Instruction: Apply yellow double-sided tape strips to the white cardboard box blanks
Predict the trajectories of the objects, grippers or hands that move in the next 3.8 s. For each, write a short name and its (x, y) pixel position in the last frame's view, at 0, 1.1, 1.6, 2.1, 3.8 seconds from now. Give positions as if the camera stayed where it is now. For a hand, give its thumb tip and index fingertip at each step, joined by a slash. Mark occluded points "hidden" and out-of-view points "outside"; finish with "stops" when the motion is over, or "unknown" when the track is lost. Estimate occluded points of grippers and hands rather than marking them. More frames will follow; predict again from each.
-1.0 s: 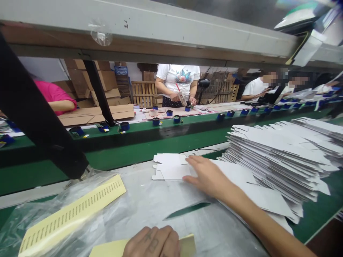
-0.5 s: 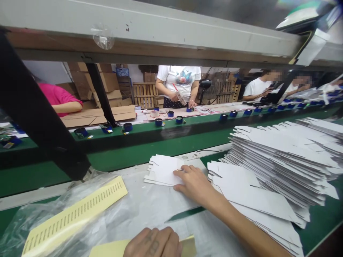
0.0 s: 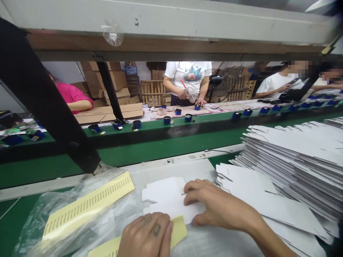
small stack of white cardboard box blanks: (174, 201) (171, 208) stops
yellow sheet of adhesive strips: (140, 245) (137, 246) outside outside (147, 235)
left hand: (164, 218)/(170, 221) (160, 220)/(166, 230) (165, 238)/(168, 247) (162, 240)/(167, 249) unknown
right hand: (193, 214)/(184, 207) (177, 202)/(174, 210) (166, 195)/(167, 201) (162, 195)/(160, 200) (185, 214)/(177, 201)

